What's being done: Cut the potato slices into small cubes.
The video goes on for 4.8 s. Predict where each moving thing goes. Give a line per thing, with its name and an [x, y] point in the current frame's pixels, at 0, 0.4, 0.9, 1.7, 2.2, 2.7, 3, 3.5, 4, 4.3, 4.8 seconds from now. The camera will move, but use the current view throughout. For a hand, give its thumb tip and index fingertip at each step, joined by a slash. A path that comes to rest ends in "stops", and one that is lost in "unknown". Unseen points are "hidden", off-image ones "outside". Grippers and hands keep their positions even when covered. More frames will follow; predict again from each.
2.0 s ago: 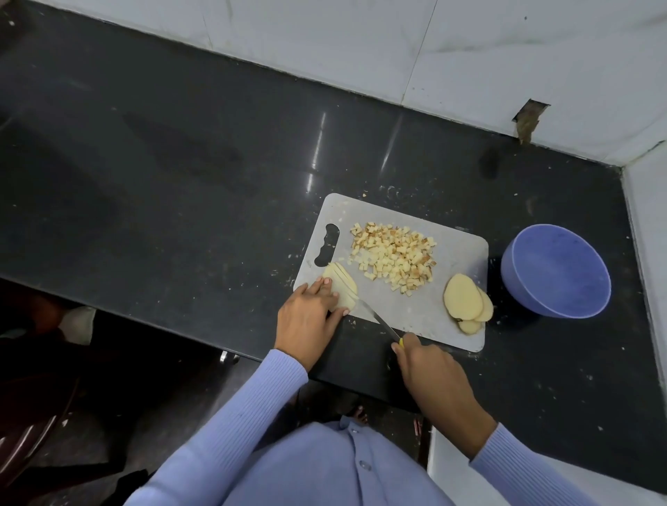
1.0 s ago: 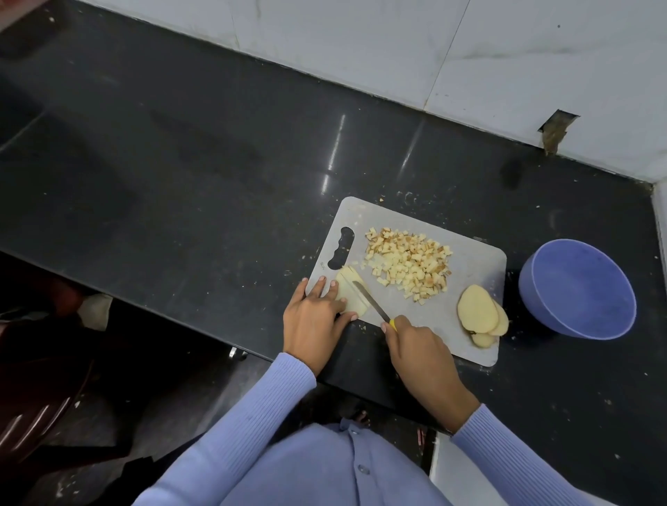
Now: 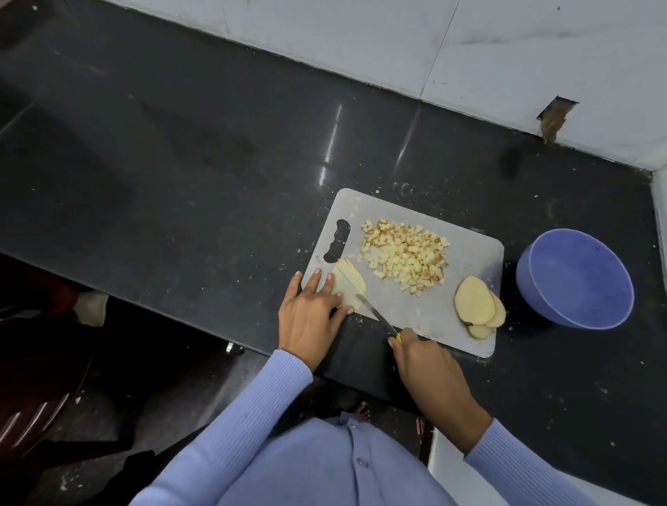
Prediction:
yellow-handled knife: [385, 322] [388, 324] [355, 295] [394, 328] [373, 312] [364, 314] [384, 328] [386, 327] [353, 308] [376, 330] [388, 333]
right hand: [390, 334]/[401, 342] [393, 337]/[405, 348] [359, 304]/[370, 311] [397, 342]/[409, 356] [377, 322]/[388, 336] [369, 327]/[381, 332] [389, 342]/[402, 349] [389, 338]/[400, 352] [357, 315]/[367, 324] [381, 342]/[393, 349] [391, 346]/[405, 362]

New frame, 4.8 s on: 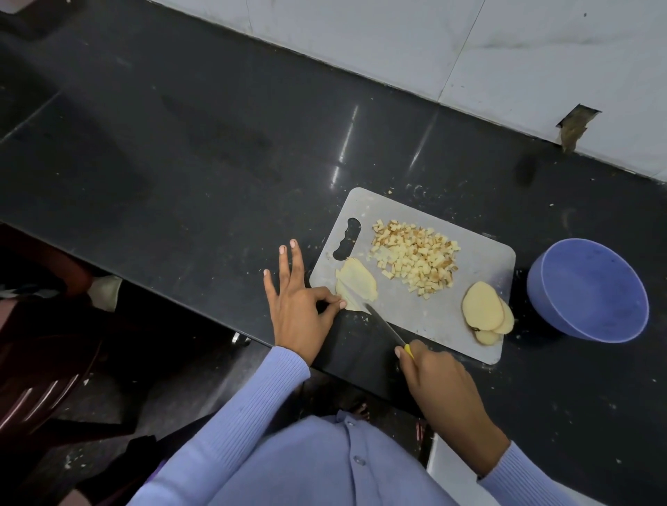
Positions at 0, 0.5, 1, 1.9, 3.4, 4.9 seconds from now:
yellow-handled knife: [393, 333] [385, 322] [401, 336] [424, 304] [400, 319] [379, 304]
left hand: [343, 298]/[337, 302] [342, 297]/[334, 303] [341, 297]/[331, 304] [351, 300]/[370, 265] [354, 302]/[360, 299] [358, 297]/[363, 296]
right hand: [396, 346]/[408, 363] [388, 332]/[397, 344] [406, 348]/[416, 356] [424, 318]/[430, 345] [397, 333]/[394, 358] [375, 313]/[371, 334]

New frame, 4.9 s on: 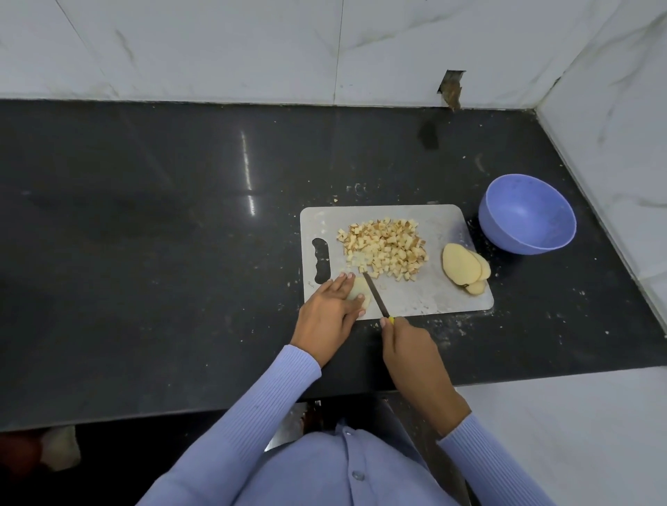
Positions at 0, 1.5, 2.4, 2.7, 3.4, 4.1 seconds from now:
yellow-handled knife: [381, 305] [374, 313] [369, 302] [371, 319] [372, 306] [382, 352]
left hand: [359, 308]/[361, 305] [352, 306]/[352, 296] [347, 307]/[349, 306] [350, 298]/[354, 286] [349, 314]/[348, 304] [346, 314]/[348, 310]
right hand: [383, 315]/[388, 335] [377, 321]/[382, 335] [369, 307]/[374, 325] [374, 329]/[378, 344] [373, 315]/[376, 334] [382, 360]/[388, 377]

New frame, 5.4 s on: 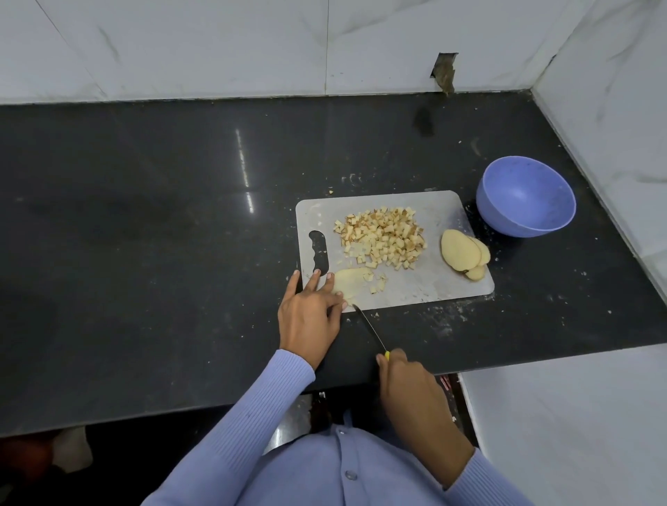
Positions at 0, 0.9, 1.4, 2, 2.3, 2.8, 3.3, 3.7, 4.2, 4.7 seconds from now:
yellow-handled knife: [377, 338] [349, 302] [364, 326] [390, 299] [377, 260] [389, 240] [363, 240] [399, 222] [393, 229] [373, 256]
pale potato slice: [349, 285] [349, 285] [349, 285] [349, 285] [356, 282] [364, 267] [363, 260] [374, 254] hidden hidden
left hand: [340, 307]/[341, 301] [335, 298]/[333, 301] [336, 296]/[333, 302] [336, 301]/[330, 262] [341, 294]/[337, 267] [350, 275]/[354, 253] [356, 275]/[348, 260] [350, 261]/[360, 245] [367, 266]/[368, 264] [349, 276]/[350, 273]
right hand: [380, 348]/[386, 360] [352, 310]/[359, 319] [368, 336]/[375, 345] [382, 312]/[402, 333] [364, 292]/[385, 287] [370, 274]/[384, 267] [365, 265]/[375, 246] [391, 245]/[399, 242] [380, 259]/[395, 256] [352, 295]/[377, 285]

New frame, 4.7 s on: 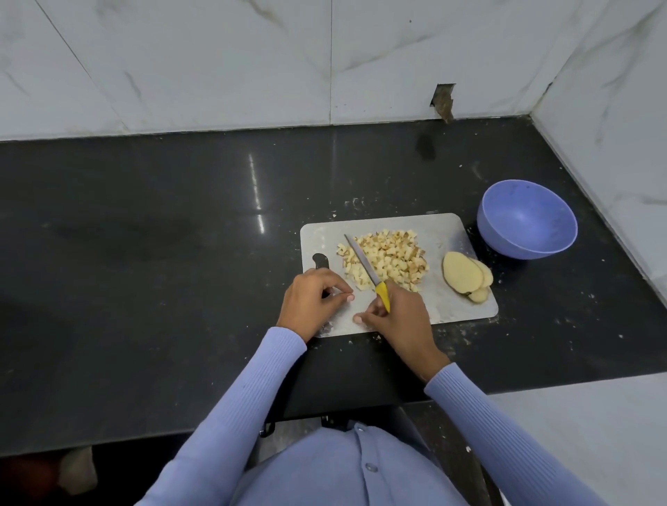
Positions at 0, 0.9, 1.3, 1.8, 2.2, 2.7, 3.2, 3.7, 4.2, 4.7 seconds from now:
yellow-handled knife: [374, 278] [503, 236] [511, 251] [502, 252] [500, 253] [472, 258] [409, 279] [382, 297] [368, 303] [409, 326]
oval potato slice with a dark spot: [462, 272] [462, 272] [467, 273] [472, 286] [470, 288] [401, 287] [353, 310] stops
left hand: [350, 297]/[352, 295] [443, 278]/[437, 256] [475, 289]/[465, 241] [469, 288]/[467, 251] [462, 273]/[470, 261] [386, 268]/[395, 259] [337, 291]/[337, 283] [369, 316]/[350, 297] [367, 312]/[350, 294] [368, 310]/[351, 295]
right hand: [353, 316]/[378, 307] [483, 267]/[503, 270] [500, 277]/[510, 284] [494, 274]/[501, 281] [485, 283]/[501, 279] [460, 277]/[481, 288] [402, 299]/[422, 305] [390, 303]/[395, 305] [379, 312]/[386, 312] [417, 334]/[427, 338]

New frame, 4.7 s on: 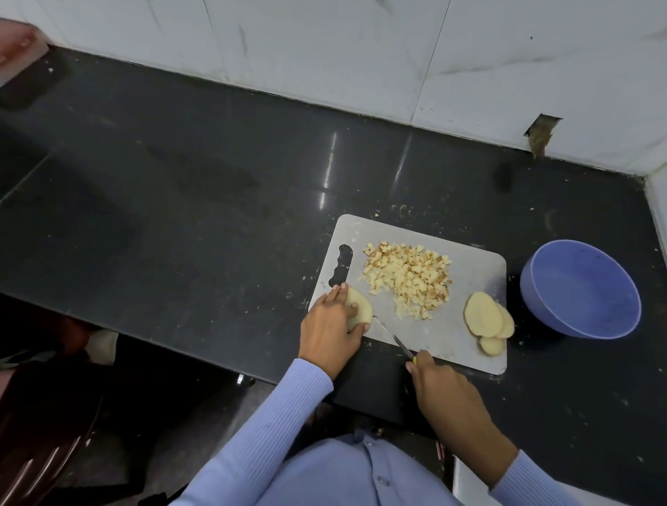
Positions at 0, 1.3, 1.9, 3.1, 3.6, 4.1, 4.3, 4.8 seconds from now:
yellow-handled knife: [403, 347] [401, 341] [366, 312] [368, 315] [388, 345] [398, 346] [371, 324] [379, 340]
left hand: [368, 316]/[360, 296] [367, 317]/[355, 302] [360, 319]/[354, 314] [358, 345]/[351, 338] [360, 348]/[351, 339] [350, 333]/[348, 329] [345, 330]/[343, 328] [350, 325]/[341, 322]
right hand: [406, 358]/[416, 366] [406, 354]/[416, 362] [369, 318]/[379, 328] [371, 322]/[380, 333] [390, 354]/[401, 359] [404, 356]/[414, 369] [375, 332]/[386, 342] [384, 351]/[396, 357]

